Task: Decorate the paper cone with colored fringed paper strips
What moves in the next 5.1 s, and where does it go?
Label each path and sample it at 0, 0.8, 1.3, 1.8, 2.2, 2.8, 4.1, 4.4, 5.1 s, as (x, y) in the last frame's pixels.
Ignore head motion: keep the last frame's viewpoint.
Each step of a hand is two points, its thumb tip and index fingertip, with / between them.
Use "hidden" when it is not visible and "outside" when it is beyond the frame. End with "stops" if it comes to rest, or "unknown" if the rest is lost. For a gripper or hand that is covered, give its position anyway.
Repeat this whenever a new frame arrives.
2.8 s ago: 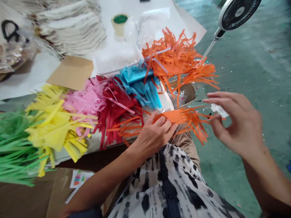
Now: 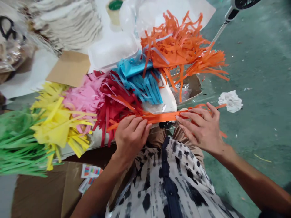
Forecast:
orange fringed paper strip: (163, 117) (172, 120) (172, 120) (167, 120) (171, 120) (169, 119) (177, 137) (176, 156) (170, 153)
left hand: (151, 126)/(151, 122) (164, 123)/(162, 123) (163, 119)/(160, 122) (156, 123)/(159, 118) (169, 121)/(167, 122) (163, 118)/(158, 119) (176, 140)/(174, 141) (188, 150)/(182, 144) (180, 131)/(173, 133)
right hand: (183, 126)/(175, 120) (185, 120)/(185, 121) (183, 120)/(184, 115) (181, 126)/(176, 123) (178, 118)/(178, 118) (179, 117)/(180, 115) (187, 134)/(182, 136) (190, 136)/(186, 138) (178, 122)/(177, 127)

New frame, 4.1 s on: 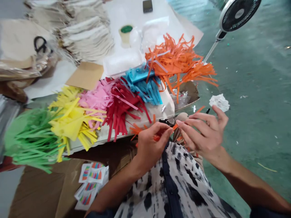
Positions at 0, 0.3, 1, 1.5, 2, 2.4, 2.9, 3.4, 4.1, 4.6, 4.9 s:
orange fringed paper strip: (173, 128) (171, 140) (166, 138) (150, 126) (143, 114) (138, 118) (138, 132) (147, 131) (150, 134) (153, 135) (153, 133)
left hand: (172, 130)/(171, 131) (180, 134)/(177, 133) (174, 121)/(170, 124) (153, 107)/(150, 108) (138, 101)/(142, 106) (132, 104)/(139, 110) (129, 112)/(135, 115) (153, 125)/(156, 127) (156, 129)/(158, 129) (159, 129)/(161, 129) (160, 127)/(161, 128)
right hand: (181, 126)/(177, 126) (182, 125)/(180, 126) (173, 113)/(173, 118) (147, 68)/(146, 72) (126, 67)/(128, 61) (128, 68)/(130, 62) (123, 56)/(126, 51) (160, 121)/(161, 119) (160, 125)/(161, 123) (163, 126)/(163, 125) (163, 125)/(162, 125)

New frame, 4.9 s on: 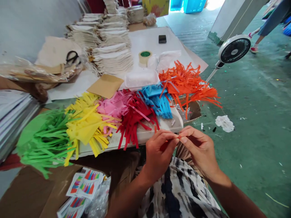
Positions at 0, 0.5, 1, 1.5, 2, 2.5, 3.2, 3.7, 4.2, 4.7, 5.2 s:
orange fringed paper strip: (169, 144) (170, 142) (176, 144) (180, 143) (184, 142) (195, 133) (232, 74) (206, 87) (206, 87) hidden hidden
blue fringed paper strip: hidden hidden hidden hidden hidden hidden hidden (159, 96) (152, 91) (157, 73) (201, 66)
left hand: (179, 139)/(180, 140) (181, 140)/(176, 134) (185, 142)/(185, 139) (190, 142)/(188, 143) (191, 141)/(192, 142) (197, 136)/(198, 142) (187, 123)/(189, 122) (151, 90)/(148, 92) (149, 66)/(147, 76) (150, 94)/(153, 91) (170, 70)/(166, 58)
right hand: (180, 138)/(179, 138) (183, 138)/(185, 137) (188, 141)/(189, 140) (191, 141)/(191, 139) (193, 138)/(194, 143) (199, 133)/(189, 130) (259, 59)/(250, 56) (190, 101)/(186, 95) (152, 81)/(151, 81) (162, 50)/(162, 57) (218, 53)/(206, 57)

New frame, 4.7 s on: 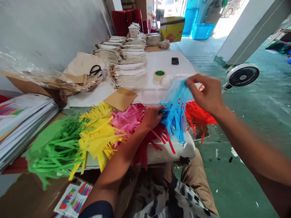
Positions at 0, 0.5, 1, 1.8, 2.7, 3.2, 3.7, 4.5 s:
blue fringed paper strip: (177, 98) (239, 111) outside (201, 155) (193, 152) (193, 152) (196, 150) (191, 150)
left hand: (164, 113)/(168, 110) (210, 113)/(204, 101) unknown
right hand: (187, 81)/(185, 85) (262, 107)/(245, 105) unknown

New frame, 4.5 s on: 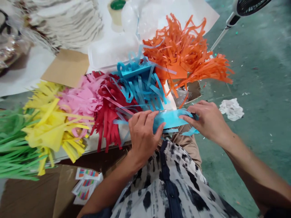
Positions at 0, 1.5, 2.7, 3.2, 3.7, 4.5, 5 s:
blue fringed paper strip: (170, 119) (169, 122) (173, 121) (174, 121) (166, 125) (171, 127) (172, 125)
left hand: (162, 122)/(158, 113) (161, 130)/(158, 121) (158, 126)/(167, 121) (168, 132)/(177, 129) (118, 125)/(124, 126) (165, 146)/(168, 137) (167, 136)/(174, 130)
right hand: (181, 116)/(193, 120) (181, 118)/(185, 119) (195, 113)/(195, 106) (186, 137)/(179, 124) (184, 133)/(181, 127) (181, 136)/(181, 132) (183, 141)/(176, 133)

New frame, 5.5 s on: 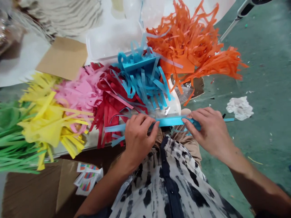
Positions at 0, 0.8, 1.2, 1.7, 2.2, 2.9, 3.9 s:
blue fringed paper strip: (170, 122) (171, 121) (179, 120) (175, 119) (174, 118) (171, 118) (175, 116)
left hand: (157, 122)/(154, 124) (152, 127)/(160, 127) (171, 130)/(179, 126) (172, 124)/(174, 121) (164, 121)/(161, 122) (163, 119)/(156, 121) (172, 120)/(173, 119)
right hand: (185, 120)/(188, 121) (193, 128)/(185, 124) (190, 125)/(191, 124) (181, 122)/(181, 119) (185, 115)/(189, 116) (184, 119)/(179, 117) (181, 116)/(180, 117)

